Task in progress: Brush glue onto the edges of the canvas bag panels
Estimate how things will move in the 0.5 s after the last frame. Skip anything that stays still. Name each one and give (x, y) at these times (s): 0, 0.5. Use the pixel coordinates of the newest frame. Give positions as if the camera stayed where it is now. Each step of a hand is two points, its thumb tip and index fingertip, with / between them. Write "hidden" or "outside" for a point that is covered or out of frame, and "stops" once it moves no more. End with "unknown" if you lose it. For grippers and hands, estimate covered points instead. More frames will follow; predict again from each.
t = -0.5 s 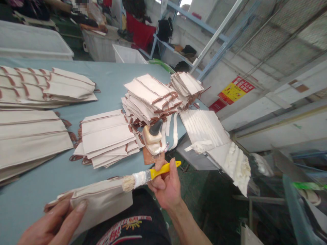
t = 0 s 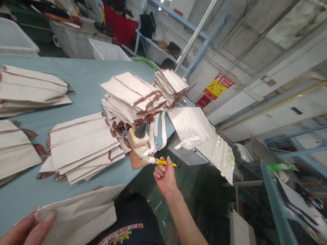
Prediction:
yellow-handled glue brush: (159, 162) (115, 165)
right hand: (167, 149)/(161, 160) (125, 155)/(122, 163)

